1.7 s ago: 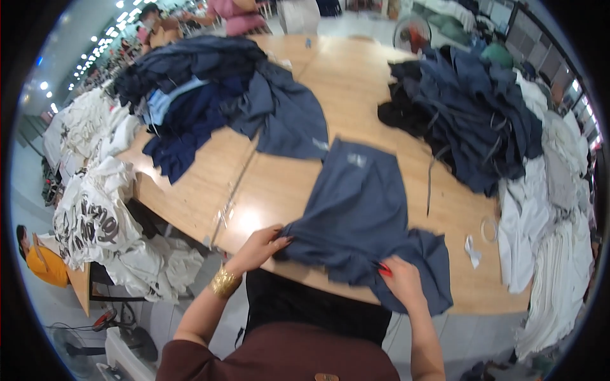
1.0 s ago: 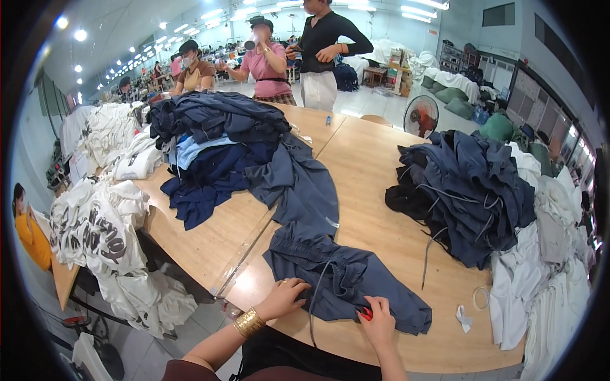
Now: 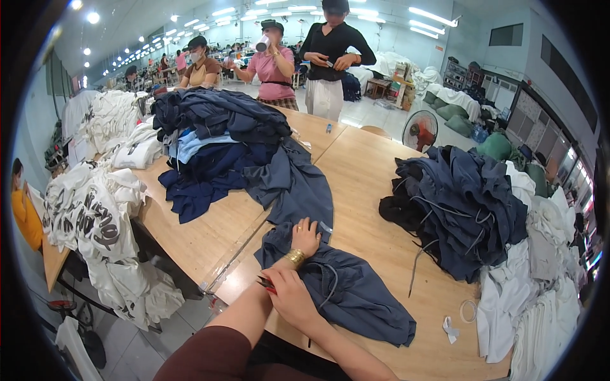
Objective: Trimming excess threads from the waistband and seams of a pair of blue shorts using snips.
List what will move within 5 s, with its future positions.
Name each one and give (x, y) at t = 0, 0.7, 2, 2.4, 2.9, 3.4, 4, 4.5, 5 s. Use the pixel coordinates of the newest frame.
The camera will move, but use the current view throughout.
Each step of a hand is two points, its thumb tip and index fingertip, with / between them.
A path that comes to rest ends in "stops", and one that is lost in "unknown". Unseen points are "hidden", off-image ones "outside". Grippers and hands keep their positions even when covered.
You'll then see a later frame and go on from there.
red-handled thread snips: (267, 285) (266, 284) (269, 282) (265, 295) (276, 284) (276, 285) (261, 303) (257, 309) (358, 308)
left hand: (320, 234)/(315, 220) (325, 232)/(320, 219) (325, 232)/(322, 219) (323, 232)/(319, 219) (324, 231)/(320, 219) (324, 231)/(320, 219) (322, 232)/(318, 220) (323, 232)/(319, 220) (308, 286)/(321, 269)
right hand: (271, 288)/(268, 272) (273, 291)/(271, 279) (272, 286)/(272, 272) (264, 299)/(264, 285) (274, 287)/(277, 277) (276, 289)/(278, 277) (268, 309)/(266, 294) (265, 308)/(261, 294) (351, 311)/(359, 299)

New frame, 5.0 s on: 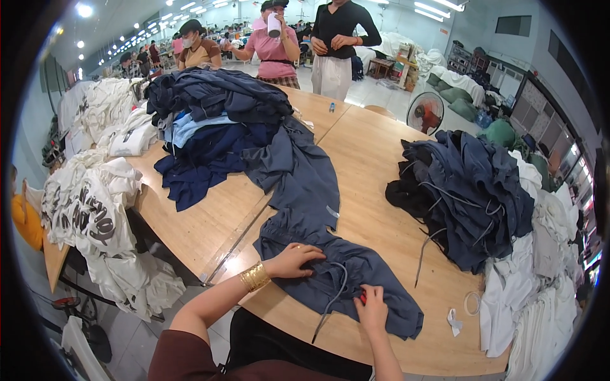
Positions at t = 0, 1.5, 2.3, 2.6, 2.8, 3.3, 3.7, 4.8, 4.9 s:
blue-gray drawstring shorts: (338, 276) (369, 310) (362, 298) (366, 295) (363, 294) (356, 296) (353, 295) (360, 303) (360, 304)
red-handled thread snips: (362, 297) (473, 294) (467, 293) (465, 292) (467, 292) (471, 294) (475, 294) (478, 296) (478, 298)
left hand: (312, 274)/(325, 256) (271, 260)/(285, 257) (270, 254)/(277, 250) (271, 255)/(280, 253) (272, 256)/(283, 254) (276, 260)/(294, 255) (282, 260)/(293, 262) (328, 294)/(335, 286) (329, 293)/(338, 287)
right hand: (355, 300)/(364, 287) (453, 294)/(454, 290) unknown

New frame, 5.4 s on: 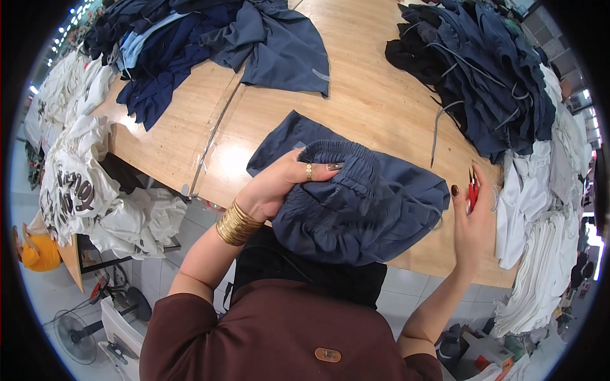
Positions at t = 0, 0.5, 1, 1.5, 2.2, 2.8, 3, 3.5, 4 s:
red-handled thread snips: (473, 190) (389, 201) (389, 201) (386, 201) (416, 215) (459, 188) (433, 176) (434, 188) (396, 198)
left hand: (333, 168)/(347, 159) (341, 175)/(353, 164) (339, 175)/(355, 162) (340, 176)/(355, 167) (271, 143)/(286, 134) (261, 155)/(265, 135) (343, 198)/(371, 158) (364, 193)/(363, 187) (363, 199)/(357, 190)
right hand: (456, 189)/(473, 168) (372, 201)/(391, 191) (371, 202)/(390, 190) (371, 201)/(389, 191) (395, 230)/(406, 219) (433, 198)/(432, 187) (407, 191)/(402, 176) (416, 178)/(418, 169) (378, 189)/(384, 181)

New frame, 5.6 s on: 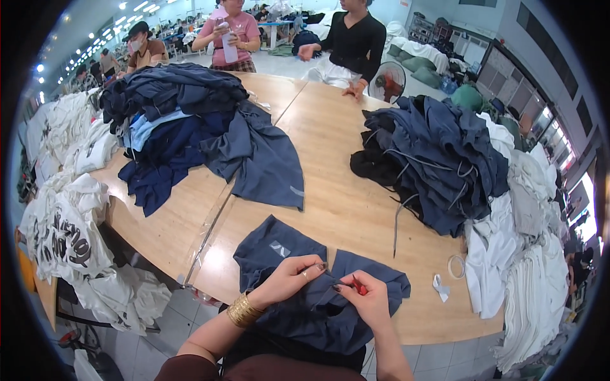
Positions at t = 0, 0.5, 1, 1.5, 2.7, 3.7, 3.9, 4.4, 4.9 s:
blue-gray drawstring shorts: (321, 291) (315, 291) (308, 285) (309, 290) (314, 285) (322, 273) (322, 273) (318, 264) (325, 258)
red-handled thread snips: (358, 287) (356, 289) (371, 279) (355, 287) (367, 283) (415, 255) (384, 262) (379, 254) (404, 230)
left hand: (322, 272)/(321, 274) (328, 290)/(330, 276) (317, 282)/(318, 273) (320, 287)/(323, 278) (304, 265)/(302, 259) (257, 237)/(255, 233) (284, 272)/(296, 230) (294, 246)/(302, 239) (270, 213)/(290, 208)
right hand: (337, 290)/(340, 284) (342, 284)/(345, 278) (355, 280)/(360, 261) (344, 290)/(356, 282) (338, 279)/(356, 260) (393, 259)/(392, 256) (363, 266)/(365, 259) (373, 260)/(375, 247) (380, 232)/(385, 210)

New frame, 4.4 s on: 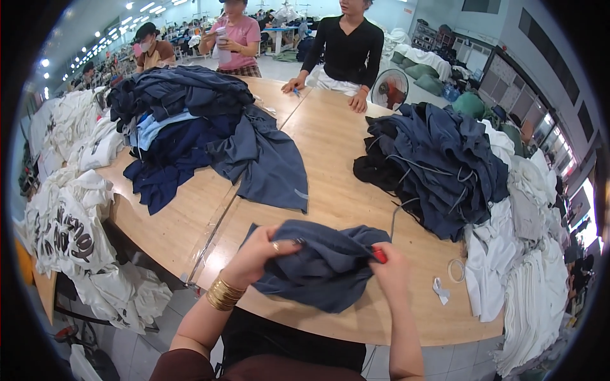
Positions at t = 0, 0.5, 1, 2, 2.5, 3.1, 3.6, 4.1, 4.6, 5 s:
blue-gray drawstring shorts: (319, 262) (326, 256) (313, 272) (322, 273) (324, 273) stops
red-handled thread snips: (378, 254) (402, 229) (369, 233) (373, 244) (374, 267) (364, 288) (360, 286) (360, 281) (369, 278) (372, 279)
left hand: (297, 243)/(305, 237) (273, 212)/(293, 208) (279, 235)/(303, 239) (322, 262)/(327, 254) (323, 270)/(324, 254) (326, 267)/(328, 255) (328, 263)/(328, 250) (331, 265)/(333, 252) (331, 265)/(331, 250) (322, 258)/(326, 251)
right hand: (373, 260)/(375, 247) (379, 231)/(384, 210) (346, 238)/(343, 236) (350, 242)/(349, 240) (354, 259)/(362, 254) (351, 288)/(363, 283) (351, 285)/(361, 280) (346, 276)/(360, 271) (354, 272)/(366, 270) (357, 279)/(368, 271)

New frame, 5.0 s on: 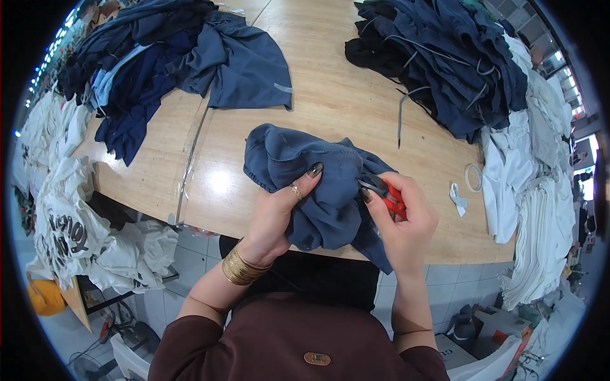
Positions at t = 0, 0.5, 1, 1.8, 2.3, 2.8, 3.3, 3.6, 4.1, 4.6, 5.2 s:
red-handled thread snips: (387, 195) (383, 197) (381, 201) (388, 199) (381, 200) (385, 209) (395, 191) (387, 196) stops
left hand: (315, 169)/(321, 157) (298, 169)/(315, 162) (299, 173)/(315, 163) (299, 171)/(317, 162) (303, 171)/(322, 161) (323, 181)/(332, 174) (314, 175)/(319, 161) (321, 176)/(326, 159) (323, 173)/(330, 159) (326, 176)/(329, 162) (328, 176)/(328, 161)
right hand: (367, 195)/(381, 183) (367, 198)/(381, 186) (361, 199)/(380, 192) (369, 198)/(383, 192) (361, 198)/(377, 191) (364, 198)/(367, 191) (372, 190)/(390, 173) (364, 202)/(388, 185) (365, 204)/(385, 186) stops

